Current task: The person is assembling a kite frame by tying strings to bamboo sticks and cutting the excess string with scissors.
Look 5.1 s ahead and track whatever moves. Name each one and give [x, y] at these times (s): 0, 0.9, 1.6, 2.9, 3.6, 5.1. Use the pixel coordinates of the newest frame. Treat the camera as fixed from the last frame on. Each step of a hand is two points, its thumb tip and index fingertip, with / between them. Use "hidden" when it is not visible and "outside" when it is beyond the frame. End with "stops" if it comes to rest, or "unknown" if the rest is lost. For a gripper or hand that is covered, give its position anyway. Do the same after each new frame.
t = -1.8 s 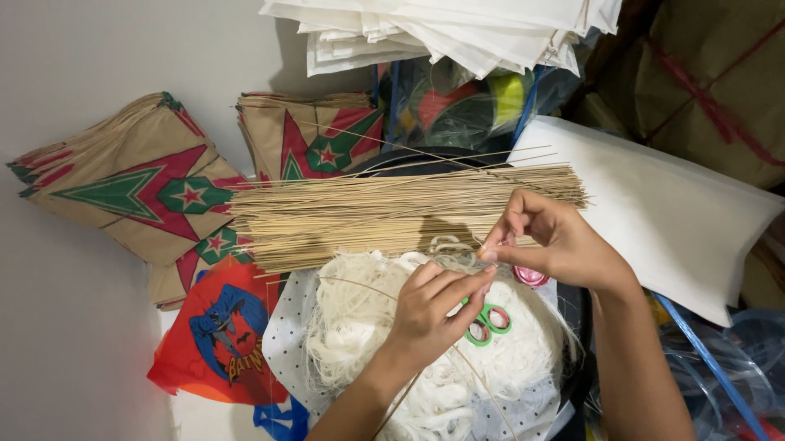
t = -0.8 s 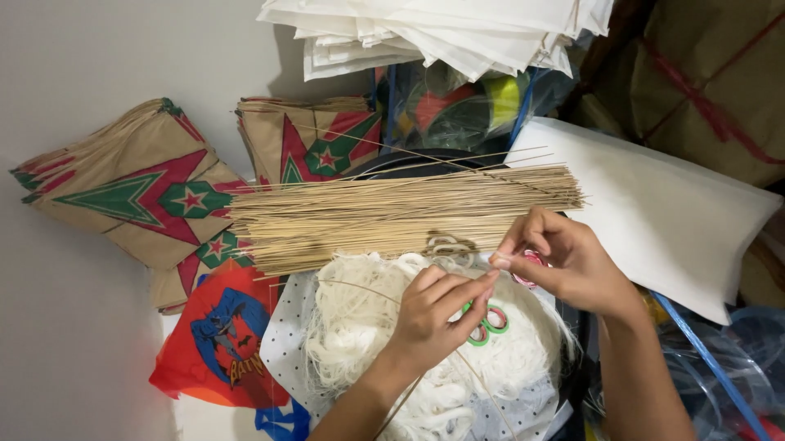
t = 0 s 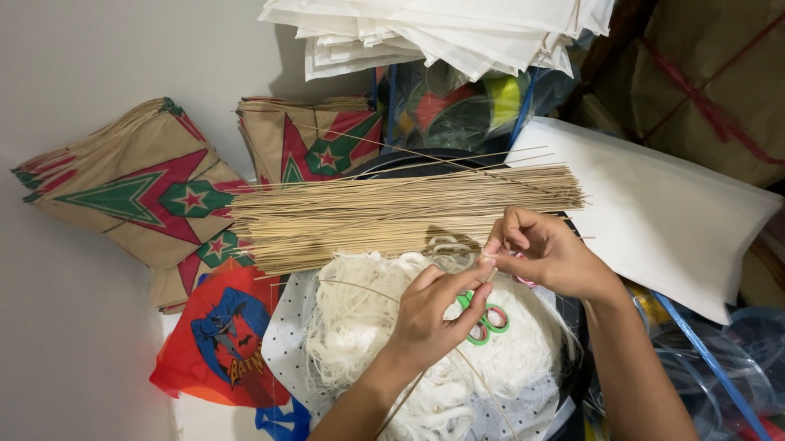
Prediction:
bamboo kite frame with string: [442, 337] [432, 334] [424, 329] [438, 341] [442, 342] [445, 340]
left hand: [489, 287]/[490, 263] [462, 274]/[474, 258] [447, 265]/[451, 251] [470, 282]/[478, 267] [473, 284]/[481, 269] [482, 282]/[480, 261]
right hand: [491, 255]/[527, 248] [516, 224]/[510, 200] [635, 264]/[630, 265] [505, 279]/[503, 237] [500, 266]/[494, 252] [487, 281]/[488, 263]

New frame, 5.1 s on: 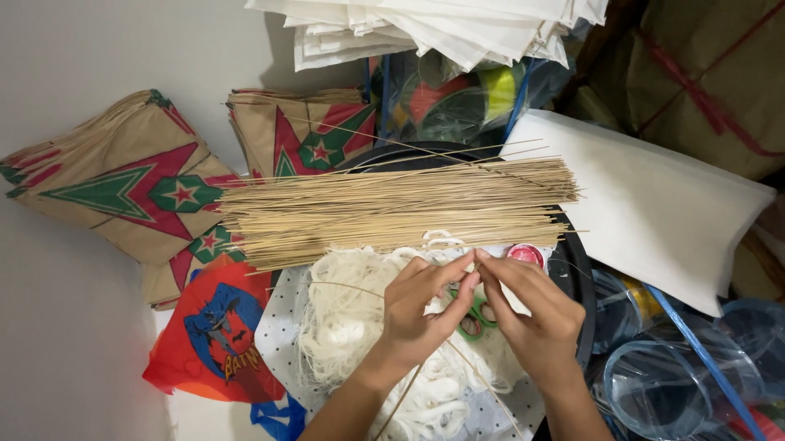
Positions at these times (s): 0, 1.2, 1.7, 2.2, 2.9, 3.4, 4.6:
left hand: [475, 277]/[472, 256] [475, 278]/[475, 261] [472, 277]/[474, 264] [483, 283]/[484, 273] [484, 288]/[484, 268] [486, 289]/[486, 263] [479, 283]/[480, 263]
right hand: [480, 275]/[481, 257] [512, 271]/[508, 263] [511, 274]/[507, 271] [514, 255]/[511, 247] [490, 277]/[494, 259] [492, 277]/[495, 262] [521, 272]/[520, 265]

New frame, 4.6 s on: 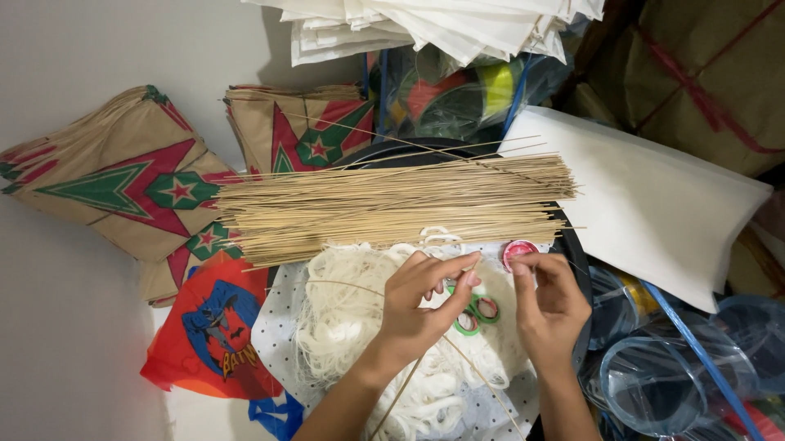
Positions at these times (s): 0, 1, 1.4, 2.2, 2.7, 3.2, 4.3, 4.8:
bamboo kite frame with string: [435, 332] [433, 332] [437, 334] [370, 289] [335, 288] [308, 303] [295, 318] [300, 311]
left hand: [476, 278]/[477, 258] [472, 268]/[480, 254] [476, 281]/[457, 273] [372, 220]/[367, 211] [304, 206]/[300, 201] [478, 314]/[464, 311] [449, 291]/[467, 290] [450, 289]/[466, 286]
right hand: [518, 267]/[517, 260] [518, 240]/[521, 236] [516, 242]/[516, 238] [515, 291]/[501, 279] [517, 275]/[505, 268] [499, 289]/[486, 282] [583, 250]/[575, 258] [548, 246]/[534, 242]

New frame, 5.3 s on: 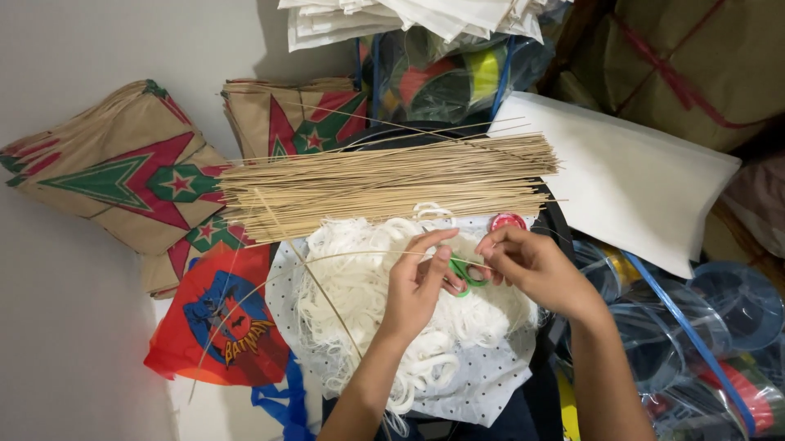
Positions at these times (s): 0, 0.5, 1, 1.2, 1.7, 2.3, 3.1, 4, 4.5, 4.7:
bamboo kite frame with string: [304, 262] [306, 262] [305, 264] [306, 264] [305, 267] [305, 268] [310, 279] [294, 276] [297, 268] [295, 269]
left hand: [444, 249]/[455, 233] [448, 256]/[464, 252] [453, 257]/[465, 255] [454, 260]/[466, 254] [458, 261]/[469, 259] [457, 263]/[467, 258] [470, 265]/[467, 287] [443, 256]/[454, 275] [439, 256]/[453, 274] [452, 264]/[456, 275]
right hand: [482, 257]/[472, 251] [484, 254]/[470, 256] [497, 248]/[479, 240] [507, 249]/[489, 242] [495, 260]/[482, 254] [488, 275]/[482, 283] [497, 268]/[496, 275] [523, 272]/[511, 272] [493, 291]/[491, 288] [490, 291]/[490, 286]

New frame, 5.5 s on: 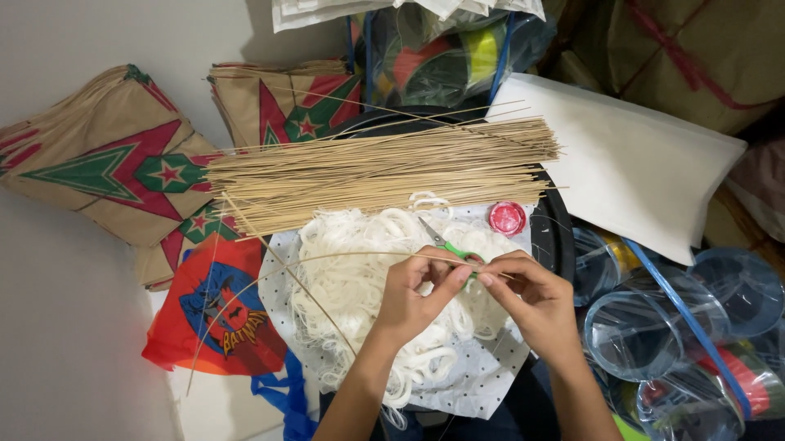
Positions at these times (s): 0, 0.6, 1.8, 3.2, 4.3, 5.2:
bamboo kite frame with string: [286, 265] [288, 264] [290, 258] [299, 254] stops
left hand: [467, 272]/[466, 269] [466, 266]/[465, 265] [476, 276]/[475, 263] [473, 279]/[470, 267] [483, 281]/[481, 268] [470, 279]/[470, 266]
right hand: [484, 283]/[483, 271] [491, 272]/[482, 266] [486, 282]/[478, 272] [483, 271]/[462, 231] [469, 269]/[456, 264] [479, 269]/[472, 262]

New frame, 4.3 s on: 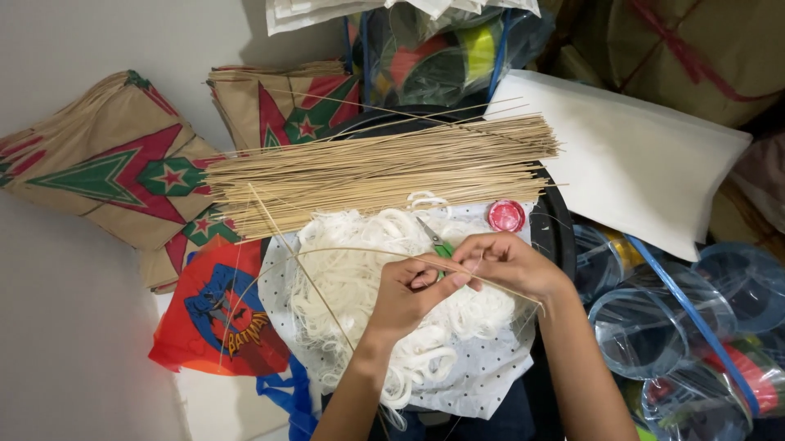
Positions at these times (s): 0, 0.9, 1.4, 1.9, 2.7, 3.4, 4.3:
left hand: [477, 280]/[476, 268] [466, 278]/[465, 266] [466, 273]/[463, 261] [468, 272]/[464, 262] [466, 273]/[463, 263] [463, 271]/[462, 261] [463, 268]/[461, 256]
right hand: [465, 268]/[452, 264] [475, 268]/[468, 261] [485, 242]/[486, 233] [493, 243]/[501, 235] [511, 233]/[493, 224] [493, 276]/[476, 278] [547, 233]/[530, 234]

